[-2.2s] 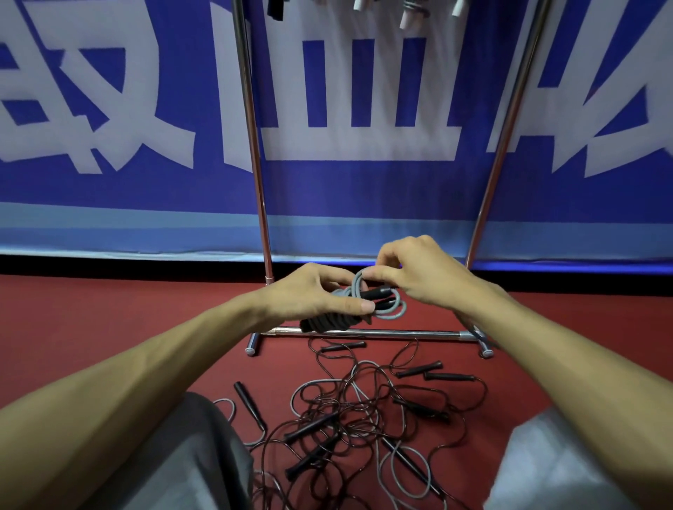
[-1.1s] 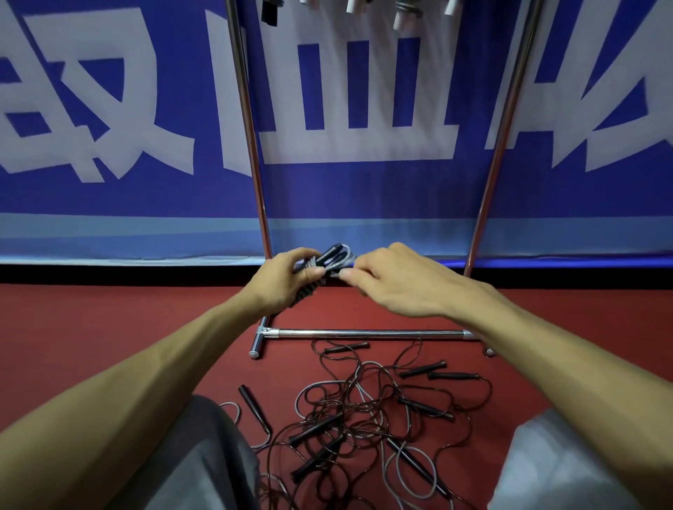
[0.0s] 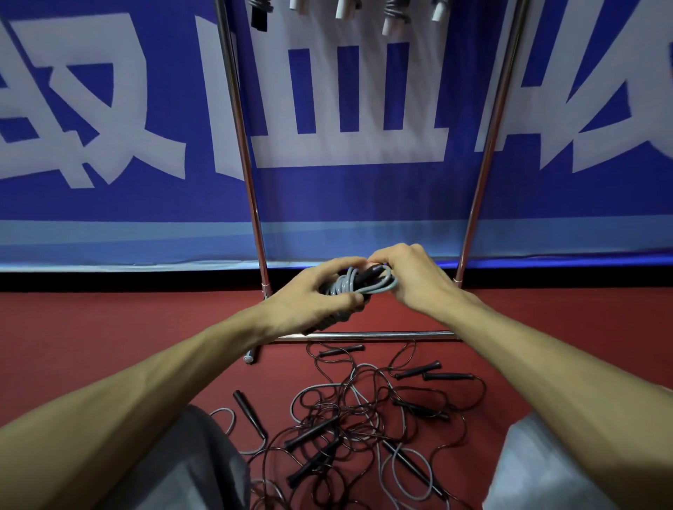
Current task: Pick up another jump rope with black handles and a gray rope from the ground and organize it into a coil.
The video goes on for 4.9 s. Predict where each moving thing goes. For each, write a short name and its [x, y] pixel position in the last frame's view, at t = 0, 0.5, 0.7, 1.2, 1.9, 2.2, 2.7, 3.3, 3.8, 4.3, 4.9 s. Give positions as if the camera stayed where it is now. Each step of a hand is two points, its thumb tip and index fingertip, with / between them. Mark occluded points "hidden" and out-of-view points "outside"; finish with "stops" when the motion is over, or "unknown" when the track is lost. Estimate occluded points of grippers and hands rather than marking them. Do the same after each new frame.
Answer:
gray jump rope with black handles: [350, 285] [329, 281] [314, 278] [326, 283] [338, 280] [341, 293] [340, 300] [366, 239] [370, 139] [440, 59] outside
left hand: [361, 298]/[374, 265] [338, 256]/[348, 246] [325, 251]/[333, 252] [333, 247]/[345, 266] [340, 240]/[359, 259] [355, 262]/[361, 262] [356, 283]/[358, 280] [342, 197]/[363, 193] outside/[380, 6] outside outside
right hand: [380, 272]/[371, 279] [358, 264]/[359, 296] [360, 243]/[354, 262] [361, 222]/[353, 229] [364, 232]/[365, 229] [358, 253]/[374, 233] [363, 235]/[363, 249] [354, 117]/[355, 134] outside outside outside

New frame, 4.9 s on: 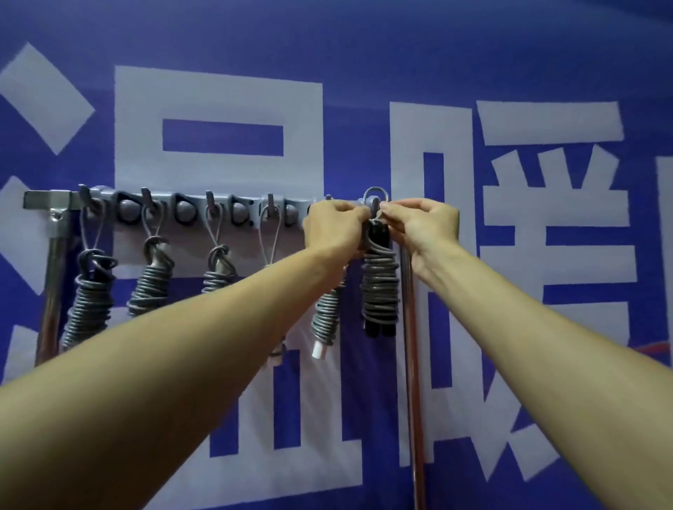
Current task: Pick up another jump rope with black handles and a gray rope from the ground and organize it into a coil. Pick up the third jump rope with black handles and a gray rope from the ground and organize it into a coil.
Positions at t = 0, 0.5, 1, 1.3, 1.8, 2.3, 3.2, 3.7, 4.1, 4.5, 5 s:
gray jump rope with black handles: [380, 282] [376, 292] [381, 297] stops
left hand: [370, 211]/[374, 219] [365, 238]/[373, 251] [351, 417]/[376, 402] outside unknown
right hand: [378, 209]/[384, 207] [378, 232]/[380, 227] [387, 386]/[377, 377] outside unknown

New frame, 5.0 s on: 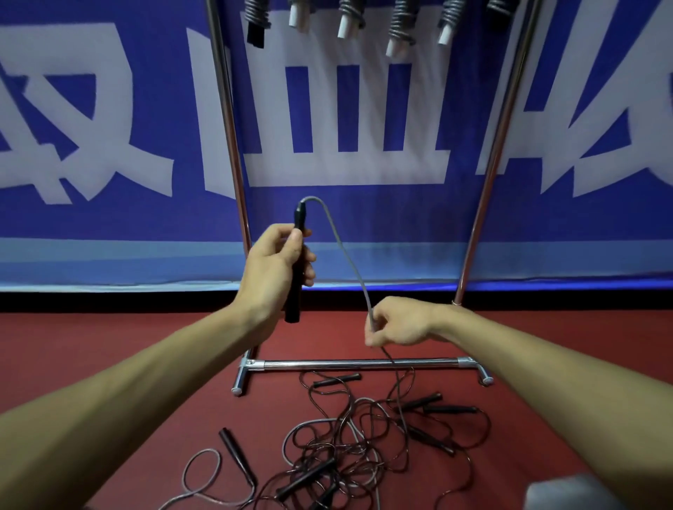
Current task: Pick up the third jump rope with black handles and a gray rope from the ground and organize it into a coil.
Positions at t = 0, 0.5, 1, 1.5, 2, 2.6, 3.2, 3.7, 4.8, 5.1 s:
gray jump rope with black handles: [302, 258] [321, 291] [334, 305] [318, 275] [342, 324] [351, 313] [319, 323] [350, 337] [355, 349] [360, 345]
left hand: [296, 231]/[308, 238] [336, 300]/[344, 310] [344, 285]/[350, 290] [286, 223]/[297, 229] [356, 336]/[360, 331] [346, 251]/[352, 260] [336, 290]/[345, 287] [363, 313]/[366, 324] [365, 348]/[380, 343] [376, 323]/[382, 334]
right hand: [368, 343]/[367, 346] [389, 237]/[375, 228] [377, 245]/[375, 258] [357, 334]/[353, 343] [379, 244]/[368, 233] [381, 284]/[360, 279] [369, 274]/[359, 272] [395, 233]/[387, 242] [386, 233]/[384, 226] [415, 230]/[414, 229]

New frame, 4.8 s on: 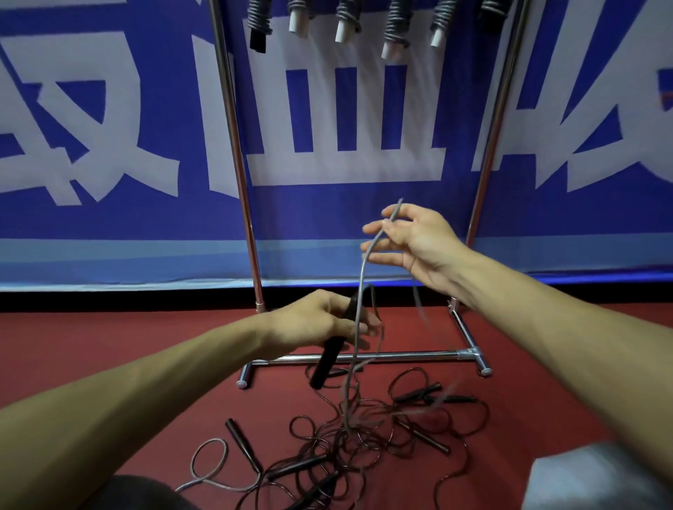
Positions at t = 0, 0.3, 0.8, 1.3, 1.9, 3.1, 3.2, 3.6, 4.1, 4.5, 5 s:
gray jump rope with black handles: [352, 324] [354, 321] [331, 284] [315, 313] [356, 347] [327, 330] [334, 337] [345, 323] [308, 296] [317, 287] [356, 335]
left hand: [363, 331]/[377, 327] [373, 306]/[379, 316] [314, 234]/[321, 242] [310, 263]/[318, 263] [380, 337]/[380, 341] [336, 304]/[345, 305] [348, 320]/[355, 321] [342, 266]/[348, 259] [273, 203]/[276, 204] [281, 203]/[290, 190] [379, 303]/[388, 301]
right hand: [382, 224]/[380, 217] [410, 221]/[409, 220] [360, 322]/[330, 309] [346, 259]/[339, 260] [418, 220]/[411, 226] [369, 237]/[366, 243] [387, 229]/[381, 231] [382, 262]/[370, 257] [324, 339]/[324, 328] [320, 305]/[322, 307] [390, 222]/[390, 225]

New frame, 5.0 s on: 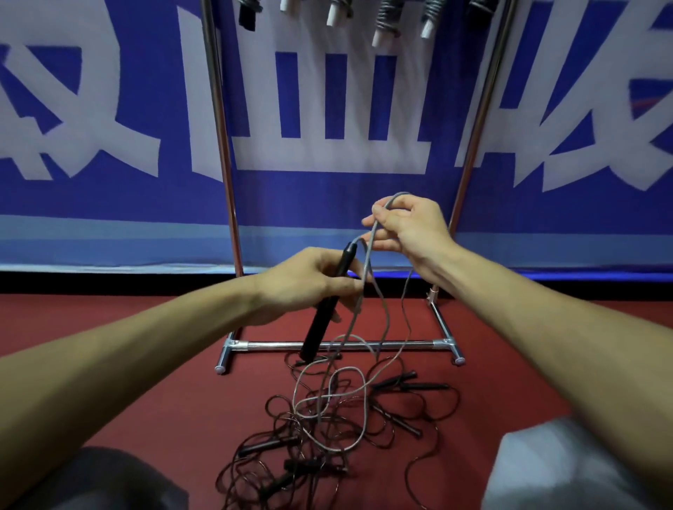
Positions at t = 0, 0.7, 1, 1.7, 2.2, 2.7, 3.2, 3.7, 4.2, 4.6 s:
gray jump rope with black handles: [336, 315] [310, 279] [301, 322] [337, 324] [338, 330] [328, 333] [344, 301] [338, 283] [348, 246] [357, 234]
left hand: [360, 284]/[368, 283] [302, 186]/[303, 184] [312, 249]/[322, 233] [342, 261]/[340, 262] [301, 228]/[303, 234] [351, 307]/[353, 312] [319, 280]/[313, 275] [329, 282]/[313, 278] [345, 256]/[326, 268] [350, 254]/[326, 265]
right hand: [374, 207]/[373, 210] [310, 332]/[304, 332] [340, 256]/[330, 255] [373, 234]/[361, 232] [356, 301]/[356, 309] [355, 266]/[358, 277] [341, 260]/[344, 299] [343, 249]/[355, 266] [389, 193]/[384, 218] [398, 174]/[376, 213]

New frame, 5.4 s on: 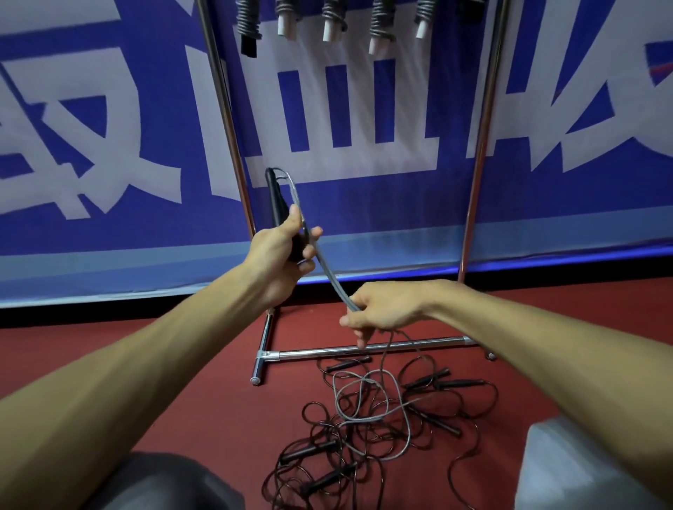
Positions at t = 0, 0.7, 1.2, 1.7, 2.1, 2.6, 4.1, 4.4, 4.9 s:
gray jump rope with black handles: [312, 258] [371, 289] [364, 246] [316, 276] [348, 301] [366, 288] [360, 296] [376, 318] [373, 327]
left hand: [302, 206]/[305, 227] [361, 281]/[335, 301] [350, 238]/[356, 270] [284, 256]/[289, 271] [317, 286]/[305, 307] [357, 263]/[338, 290] [346, 315]/[343, 299] [348, 338]/[346, 320] [340, 322]/[341, 321]
right hand: [339, 320]/[357, 329] [374, 248]/[390, 249] [390, 235]/[389, 248] [352, 331]/[346, 320] [358, 252]/[354, 260] [374, 240]/[376, 258] [399, 268]/[360, 275] [365, 265]/[360, 262] [404, 299]/[406, 298]

